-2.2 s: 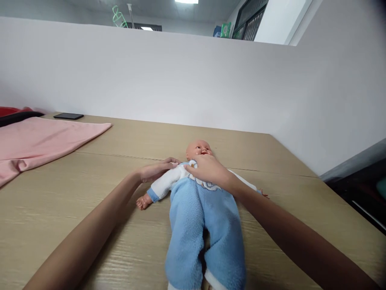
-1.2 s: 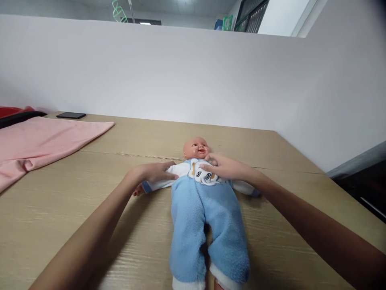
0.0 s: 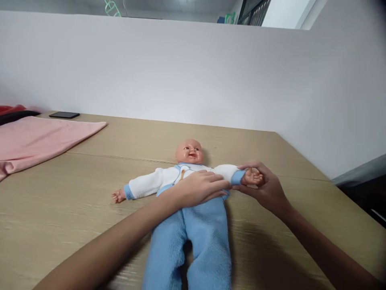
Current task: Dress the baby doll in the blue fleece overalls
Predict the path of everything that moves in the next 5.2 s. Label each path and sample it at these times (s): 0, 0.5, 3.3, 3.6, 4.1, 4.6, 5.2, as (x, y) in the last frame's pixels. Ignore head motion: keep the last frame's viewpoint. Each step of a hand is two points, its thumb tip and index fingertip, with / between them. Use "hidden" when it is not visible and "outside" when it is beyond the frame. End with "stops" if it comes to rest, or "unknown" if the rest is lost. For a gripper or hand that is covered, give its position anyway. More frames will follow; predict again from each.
left hand: (228, 196)/(227, 191) (228, 201)/(226, 197) (199, 169)/(205, 166) (200, 170)/(205, 168) (199, 170)/(205, 167) (206, 170)/(206, 167) (165, 194)/(165, 192)
right hand: (233, 184)/(239, 171) (225, 194)/(219, 189) (237, 192)/(222, 179) (222, 196)/(211, 176) (235, 198)/(235, 193) (234, 199)/(229, 182) (217, 203)/(219, 209)

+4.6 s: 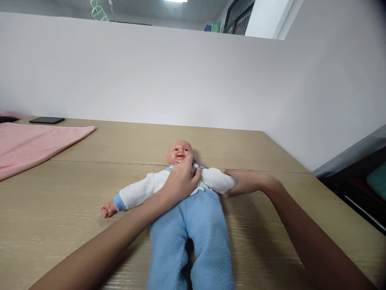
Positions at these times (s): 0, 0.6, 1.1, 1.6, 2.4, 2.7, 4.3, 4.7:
baby doll in blue fleece overalls: (187, 203) (187, 205) (191, 206) (189, 204) (186, 212) (192, 211) (158, 200) (159, 202)
left hand: (199, 169)/(199, 166) (159, 196)/(159, 194) (161, 195)/(159, 200) (157, 193)/(157, 191) (216, 199)/(217, 175) (200, 165)/(193, 164) (130, 172)/(122, 165) unknown
right hand: (227, 196)/(221, 179) (210, 200)/(213, 207) (212, 191)/(215, 189) (221, 186)/(224, 171) (241, 187)/(223, 182) (227, 192)/(223, 183) (178, 171)/(181, 173) (169, 180)/(169, 183)

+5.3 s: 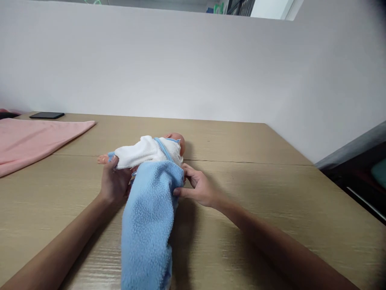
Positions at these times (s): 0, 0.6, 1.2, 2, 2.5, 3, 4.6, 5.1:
baby doll in blue fleece overalls: (154, 190) (151, 189) (145, 189) (146, 187) (155, 187) (164, 191) (195, 198) (195, 198)
left hand: (118, 156)/(131, 150) (112, 153)/(124, 146) (114, 150)/(127, 146) (115, 151)/(131, 147) (122, 154)/(137, 148) (140, 162)/(140, 154) (170, 182)/(167, 183) (152, 175)/(152, 173)
right hand: (171, 192)/(178, 184) (176, 185)/(182, 190) (172, 198)/(178, 195) (176, 187)/(177, 185) (184, 169)/(179, 156) (182, 169)/(185, 165) unknown

